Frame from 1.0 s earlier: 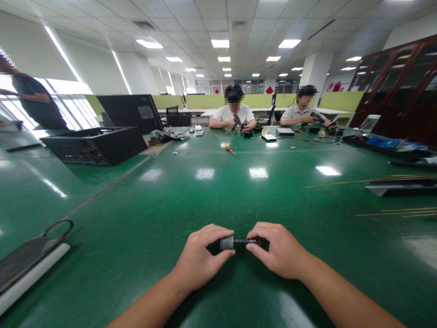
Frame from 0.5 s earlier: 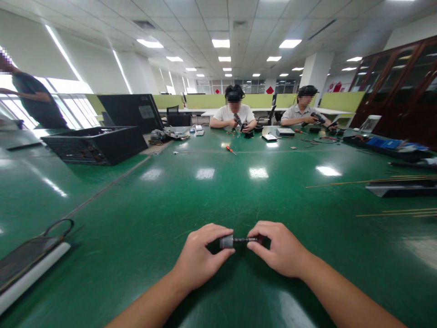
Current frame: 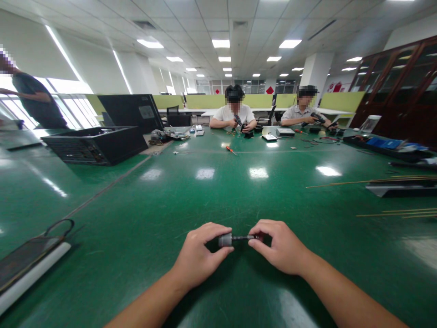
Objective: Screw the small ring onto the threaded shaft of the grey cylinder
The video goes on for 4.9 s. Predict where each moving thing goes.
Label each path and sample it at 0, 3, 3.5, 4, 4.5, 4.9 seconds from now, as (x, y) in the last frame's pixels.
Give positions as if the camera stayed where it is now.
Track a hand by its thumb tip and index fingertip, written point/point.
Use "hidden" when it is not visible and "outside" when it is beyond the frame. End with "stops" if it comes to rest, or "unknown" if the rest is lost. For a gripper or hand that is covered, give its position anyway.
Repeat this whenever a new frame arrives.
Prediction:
grey cylinder with threaded shaft: (227, 240) hidden hidden hidden (228, 240) (232, 247)
small coiled metal ring: (253, 237) hidden hidden hidden (240, 239) (245, 247)
right hand: (252, 242)/(250, 242) (241, 303)/(232, 278) (243, 305)/(232, 278) (241, 276)/(233, 249) (256, 253)/(242, 230) (249, 259)/(240, 244)

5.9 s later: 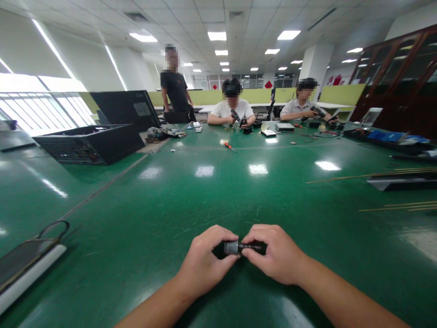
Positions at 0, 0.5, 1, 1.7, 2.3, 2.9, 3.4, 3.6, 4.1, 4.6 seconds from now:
grey cylinder with threaded shaft: (233, 247) (231, 246) (230, 246) (229, 247) (226, 246) (224, 244) stops
left hand: (237, 252)/(238, 243) (235, 251)/(237, 242) (234, 251)/(236, 241) (233, 252)/(235, 242) (231, 250)/(233, 239) (230, 248)/(232, 238) (230, 248)/(231, 238) stops
right hand: (246, 253)/(242, 251) (246, 251)/(242, 250) (248, 251)/(244, 251) (248, 250)/(244, 249) (246, 251)/(244, 249) (246, 250)/(245, 247) (247, 247)/(246, 247) stops

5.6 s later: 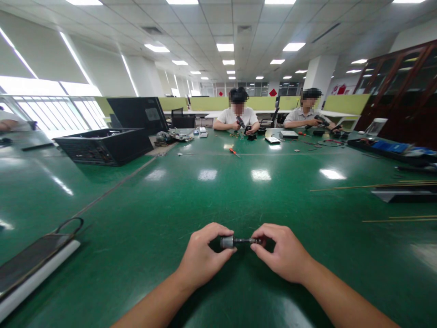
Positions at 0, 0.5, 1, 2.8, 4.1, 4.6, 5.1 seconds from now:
grey cylinder with threaded shaft: (228, 241) (228, 240) (228, 241) (55, 314) (55, 314) (129, 277) (171, 256)
small coiled metal ring: (255, 241) (258, 240) (259, 239) (241, 285) hidden hidden hidden
right hand: (255, 246)/(253, 246) (256, 245)/(254, 245) (257, 244)/(255, 243) (245, 295)/(235, 290) (253, 291)/(237, 271) (253, 295)/(237, 272) (250, 278)/(237, 251)

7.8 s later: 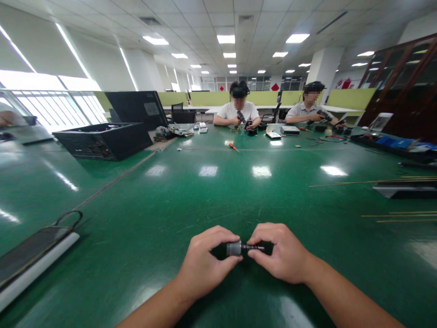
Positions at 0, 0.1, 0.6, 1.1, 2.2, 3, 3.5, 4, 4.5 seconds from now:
grey cylinder with threaded shaft: (235, 249) (235, 249) (235, 247) (234, 246) (232, 243) (231, 241) stops
small coiled metal ring: (251, 247) (251, 247) (251, 245) (250, 245) (252, 241) (254, 239) (255, 239) (257, 237) (258, 236)
left hand: (239, 255)/(241, 244) (239, 255)/(241, 243) (239, 253)/(241, 241) (238, 251)/(240, 240) (235, 248)/(239, 237) (234, 246)/(236, 236) (235, 246)/(236, 234) stops
right hand: (251, 254)/(249, 253) (252, 254)/(250, 252) (252, 253)/(252, 252) (252, 253)/(251, 249) (252, 249)/(252, 246) (253, 246)/(253, 245) (255, 245)/(254, 243) stops

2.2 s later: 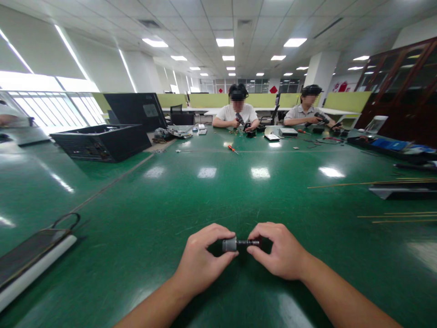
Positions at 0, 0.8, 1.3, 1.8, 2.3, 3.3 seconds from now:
grey cylinder with threaded shaft: (231, 244) (229, 242) (230, 242) (228, 240) (228, 240) (224, 233)
small coiled metal ring: (250, 242) (252, 241) (253, 240) (256, 238) (257, 237) (262, 229)
left hand: (234, 250)/(237, 239) (232, 247)/(235, 237) (233, 247)/(235, 236) (231, 246)/(233, 234) (231, 246)/(232, 234) (228, 238)/(225, 227)
right hand: (251, 250)/(250, 247) (252, 248)/(251, 246) (253, 246)/(253, 245) (253, 245)/(253, 244) (254, 243)/(254, 242) (257, 234)/(259, 238)

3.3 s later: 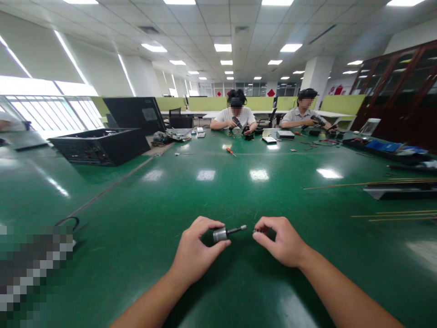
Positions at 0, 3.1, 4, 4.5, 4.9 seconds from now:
grey cylinder with threaded shaft: (221, 234) (47, 314) (132, 271) (163, 255) (236, 244)
small coiled metal ring: (259, 231) hidden hidden hidden (243, 241)
right hand: (254, 235)/(256, 239) (249, 264)/(240, 251) (247, 266)/(239, 252) (249, 254)/(240, 240) (260, 255)/(244, 227)

